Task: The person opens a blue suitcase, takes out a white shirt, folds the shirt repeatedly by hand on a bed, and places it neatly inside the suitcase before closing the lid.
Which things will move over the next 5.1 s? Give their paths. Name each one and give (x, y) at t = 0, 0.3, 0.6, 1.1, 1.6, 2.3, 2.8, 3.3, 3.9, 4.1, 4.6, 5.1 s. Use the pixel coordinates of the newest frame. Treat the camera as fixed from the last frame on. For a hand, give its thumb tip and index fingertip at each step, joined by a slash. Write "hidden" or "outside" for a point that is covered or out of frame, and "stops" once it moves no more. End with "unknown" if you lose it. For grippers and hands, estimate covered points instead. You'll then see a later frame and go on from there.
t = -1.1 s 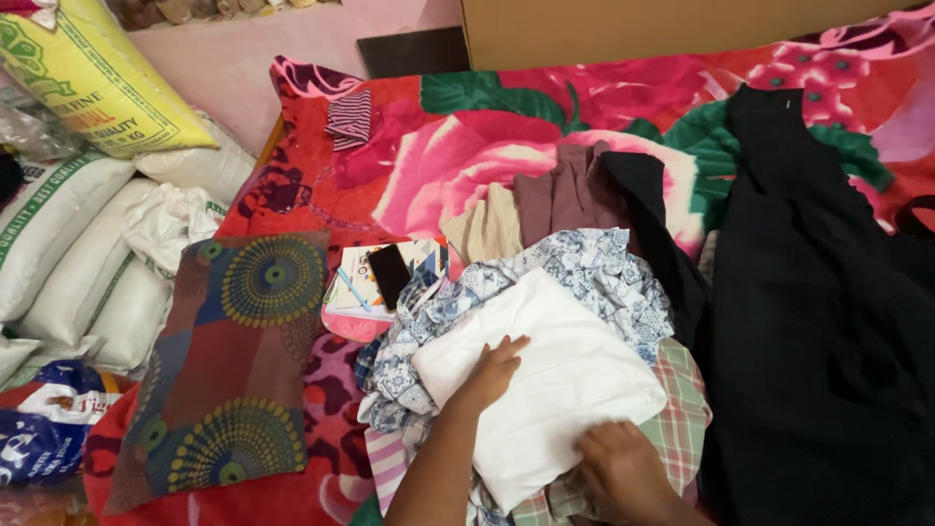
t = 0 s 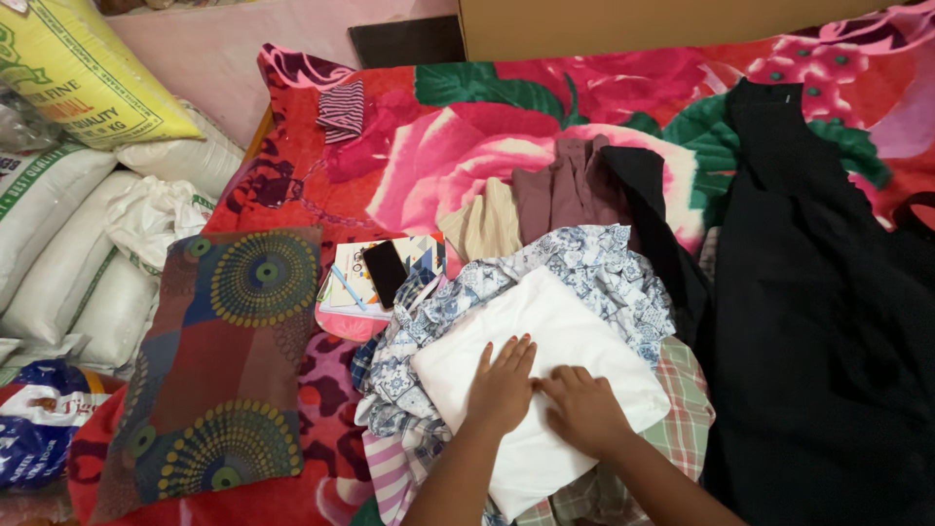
folded white shirt: (538, 383) (538, 379) (542, 372) (545, 367) (545, 374) (549, 381) (548, 446) (468, 474) outside outside outside outside
left hand: (532, 380)/(532, 344) (543, 380)/(534, 341) (598, 401)/(577, 342) (544, 368)/(524, 327) (472, 366)/(433, 346) (495, 388)/(494, 379) (477, 439)/(475, 405) outside/(286, 499) outside outside outside unknown
right hand: (553, 416)/(538, 382) (602, 459)/(592, 437) (587, 400)/(581, 359) (581, 353)/(593, 314) (541, 344)/(548, 309) (556, 437)/(556, 407) (506, 501)/(503, 488) (428, 455)/(422, 447) outside outside outside outside

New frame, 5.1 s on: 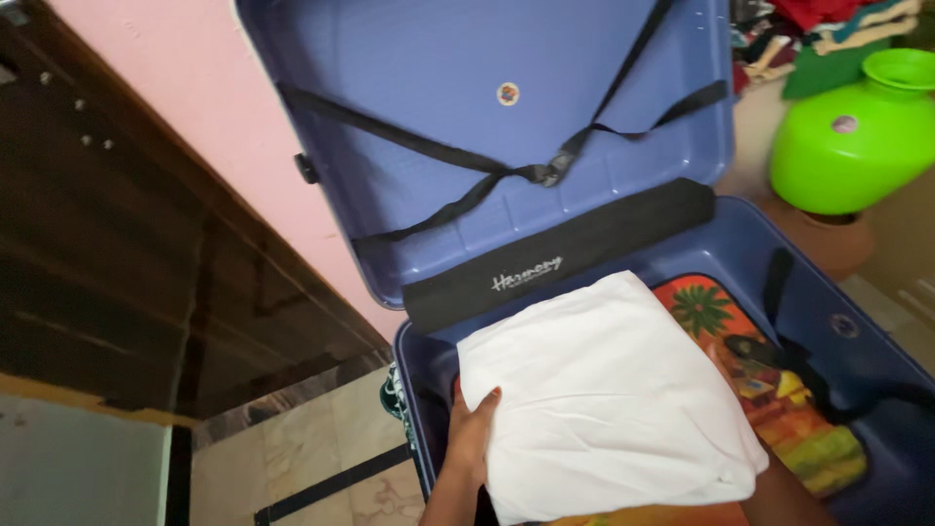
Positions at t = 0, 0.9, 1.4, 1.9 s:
folded white shirt: (606, 402) (533, 387) stops
left hand: (497, 394)/(475, 378) (524, 398)/(491, 363) (525, 403)/(491, 365) (517, 401)/(490, 368)
right hand: (698, 335)/(656, 335) (559, 401)/(559, 354) (566, 406)/(567, 363) (609, 446)/(616, 403)

